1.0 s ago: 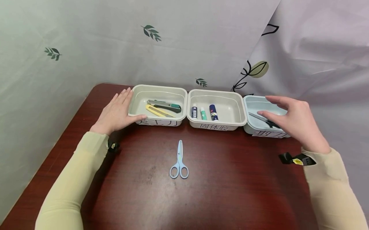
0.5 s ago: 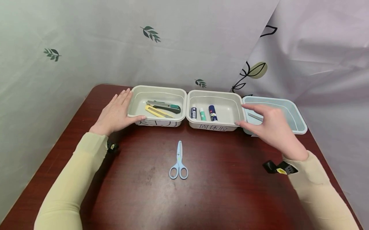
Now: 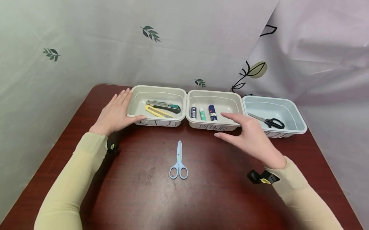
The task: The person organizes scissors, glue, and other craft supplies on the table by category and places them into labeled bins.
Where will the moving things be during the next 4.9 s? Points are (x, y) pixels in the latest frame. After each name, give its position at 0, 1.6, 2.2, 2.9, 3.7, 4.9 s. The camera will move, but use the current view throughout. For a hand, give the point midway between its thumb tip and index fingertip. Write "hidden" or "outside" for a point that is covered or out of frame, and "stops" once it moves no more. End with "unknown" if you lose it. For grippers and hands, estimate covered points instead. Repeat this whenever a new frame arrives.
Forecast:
light blue scissors: (179, 162) (179, 162) (175, 163) (176, 162) (176, 161) (193, 154)
right hand: (217, 125) (177, 164) (168, 169) (177, 167) (181, 165) (198, 158)

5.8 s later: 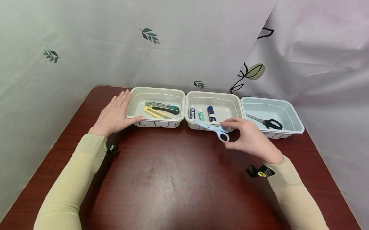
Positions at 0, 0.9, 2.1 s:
light blue scissors: (216, 129) (246, 114) (272, 112)
right hand: (221, 134) (254, 121) (279, 118)

